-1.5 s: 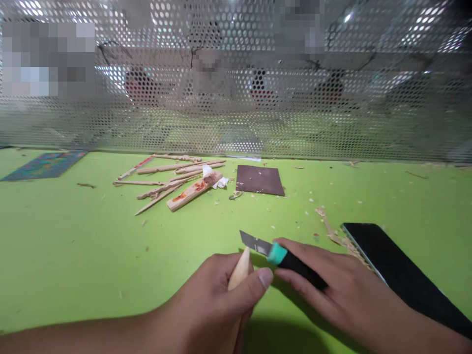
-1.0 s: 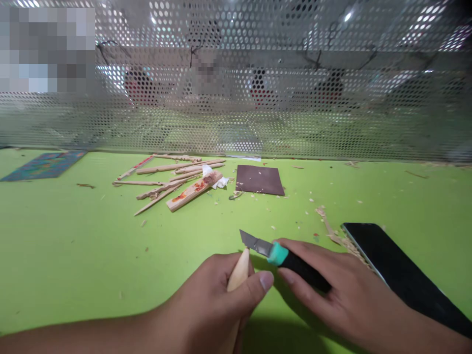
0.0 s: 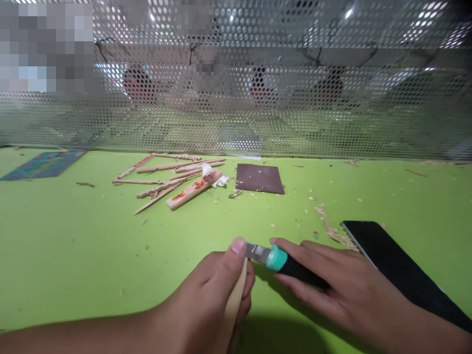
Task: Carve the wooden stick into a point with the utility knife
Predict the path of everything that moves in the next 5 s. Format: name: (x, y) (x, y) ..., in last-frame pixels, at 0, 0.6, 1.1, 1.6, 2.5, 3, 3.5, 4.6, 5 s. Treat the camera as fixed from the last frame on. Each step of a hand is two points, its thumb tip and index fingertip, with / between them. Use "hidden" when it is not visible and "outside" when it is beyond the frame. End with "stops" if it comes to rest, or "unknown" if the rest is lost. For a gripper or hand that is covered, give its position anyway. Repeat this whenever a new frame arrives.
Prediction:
pale tapered wooden stick: (235, 298) (237, 289) (243, 293) (235, 286) (239, 283) (236, 285) (236, 281) (235, 281) (236, 278)
black and teal utility knife: (282, 263) (285, 265) (285, 279) (287, 257) (286, 241) (283, 275) (286, 244) (284, 272) (286, 248)
left hand: (253, 238)/(245, 299) (280, 279)/(267, 305) (278, 291)/(277, 301) (279, 276)/(265, 281) (274, 270)/(257, 295) (283, 272)/(276, 290) (273, 266)/(255, 292) (281, 277)/(262, 283) (278, 270)/(266, 289)
right hand: (287, 274)/(270, 246) (283, 275)/(270, 265) (282, 292)/(274, 284) (284, 269)/(271, 260) (285, 258)/(272, 243) (279, 287)/(264, 270) (284, 254)/(271, 242) (281, 287)/(267, 276) (284, 260)/(269, 243)

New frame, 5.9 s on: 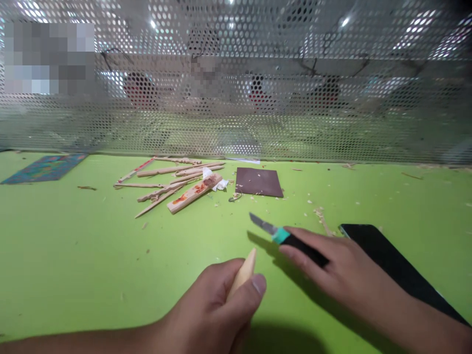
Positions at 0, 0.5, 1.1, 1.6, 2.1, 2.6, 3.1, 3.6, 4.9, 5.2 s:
black and teal utility knife: (286, 239) (285, 258) (280, 259) (284, 250) (284, 249) (283, 266) (281, 280) (285, 250) (280, 277) (282, 254)
left hand: (270, 266)/(255, 302) (261, 257)/(250, 300) (264, 263)/(250, 307) (279, 276)/(253, 309) (281, 279)/(255, 303) (281, 285)/(257, 303) (286, 285)/(251, 312) (281, 271)/(253, 307) (293, 272)/(268, 319) (286, 272)/(253, 309)
right hand: (284, 253)/(272, 246) (281, 269)/(276, 275) (278, 273)/(266, 262) (280, 256)/(282, 269) (278, 254)/(284, 270) (281, 275)/(268, 263) (278, 293)/(264, 270) (281, 258)/(275, 259) (280, 292)/(265, 269) (278, 263)/(270, 260)

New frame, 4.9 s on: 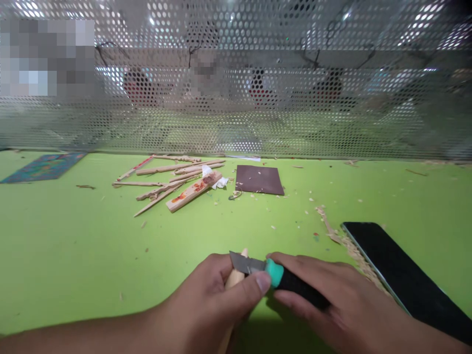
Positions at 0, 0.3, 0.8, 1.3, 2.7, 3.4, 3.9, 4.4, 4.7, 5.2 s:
black and teal utility knife: (280, 276) (282, 253) (282, 255) (281, 253) (283, 251) (282, 267) (282, 279) (284, 260) (283, 265) (282, 267)
left hand: (292, 273)/(267, 320) (286, 273)/(252, 309) (261, 259)/(248, 307) (250, 257)/(251, 291) (278, 283)/(256, 299) (285, 282)/(263, 306) (294, 288)/(258, 313) (279, 282)/(259, 302) (285, 287)/(262, 297) (287, 286)/(258, 305)
right hand: (279, 291)/(264, 268) (278, 262)/(270, 258) (277, 264)/(277, 272) (276, 262)/(273, 266) (278, 258)/(286, 275) (278, 278)/(263, 260) (281, 294)/(264, 275) (284, 273)/(270, 253) (281, 277)/(267, 261) (281, 279)/(266, 260)

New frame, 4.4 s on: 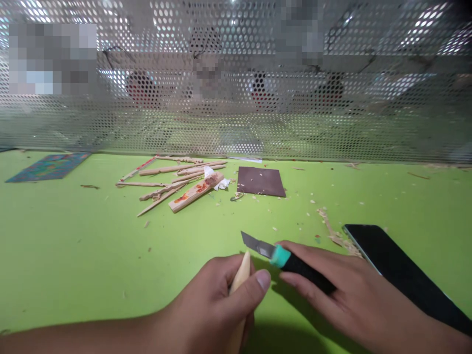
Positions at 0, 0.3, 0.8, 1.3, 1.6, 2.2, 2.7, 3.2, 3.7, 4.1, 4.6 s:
black and teal utility knife: (286, 261) (285, 266) (284, 269) (286, 260) (284, 280) (283, 274) (286, 259) (282, 274) (285, 255) (285, 276) (285, 257)
left hand: (282, 283)/(261, 302) (288, 287)/(265, 297) (290, 286)/(260, 305) (286, 288)/(269, 299) (287, 296)/(264, 303) (286, 287)/(263, 301) (285, 293)/(270, 298) (282, 288)/(256, 303) (291, 308)/(266, 302) (293, 317)/(265, 303) (294, 308)/(254, 313)
right hand: (287, 274)/(272, 254) (283, 278)/(269, 262) (283, 280)/(268, 261) (283, 270)/(281, 275) (280, 291)/(283, 298) (279, 286)/(265, 264) (283, 269)/(272, 262) (279, 288)/(265, 267) (281, 263)/(271, 251) (280, 287)/(272, 280) (281, 266)/(270, 252)

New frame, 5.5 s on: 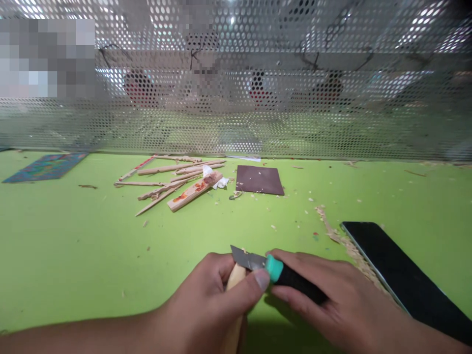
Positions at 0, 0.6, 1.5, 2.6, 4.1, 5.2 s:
pale tapered wooden stick: (235, 295) (235, 294) (218, 306) (221, 308) (242, 303) (233, 298)
black and teal utility knife: (280, 272) (281, 259) (281, 256) (284, 239) (287, 249) (288, 267)
left hand: (285, 277)/(257, 305) (275, 271)/(248, 301) (245, 279)/(241, 317) (267, 265)/(245, 304) (286, 315)/(280, 257) (289, 295)/(265, 303)
right hand: (274, 284)/(262, 264) (273, 268)/(275, 277) (274, 265)/(272, 270) (289, 256)/(279, 229) (281, 252)/(272, 219) (278, 279)/(269, 274)

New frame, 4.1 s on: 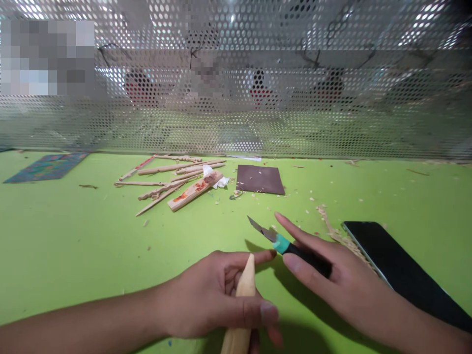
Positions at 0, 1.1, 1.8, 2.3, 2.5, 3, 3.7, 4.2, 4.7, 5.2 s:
pale tapered wooden stick: (243, 303) (234, 299) (234, 296) (233, 295) (233, 293) (234, 295) (237, 301) stops
black and teal utility knife: (288, 249) (289, 267) (285, 281) (284, 279) (289, 259) (285, 281) (288, 263) (283, 279) (286, 268) (283, 261)
left hand: (287, 316)/(280, 257) (290, 296)/(266, 303) (293, 307)/(262, 302) (284, 286)/(254, 303) (281, 281)/(256, 302) (287, 297)/(256, 299) (267, 257)/(256, 299) (285, 290)/(255, 305) (284, 285)/(255, 308) (278, 269)/(249, 315)
right hand: (282, 252)/(273, 219) (279, 279)/(270, 274) (277, 296)/(271, 295) (281, 288)/(264, 264) (284, 270)/(273, 259) (276, 293)/(269, 292) (283, 270)/(274, 267) (276, 293)/(260, 270) (280, 279)/(267, 266) (278, 274)/(265, 260)

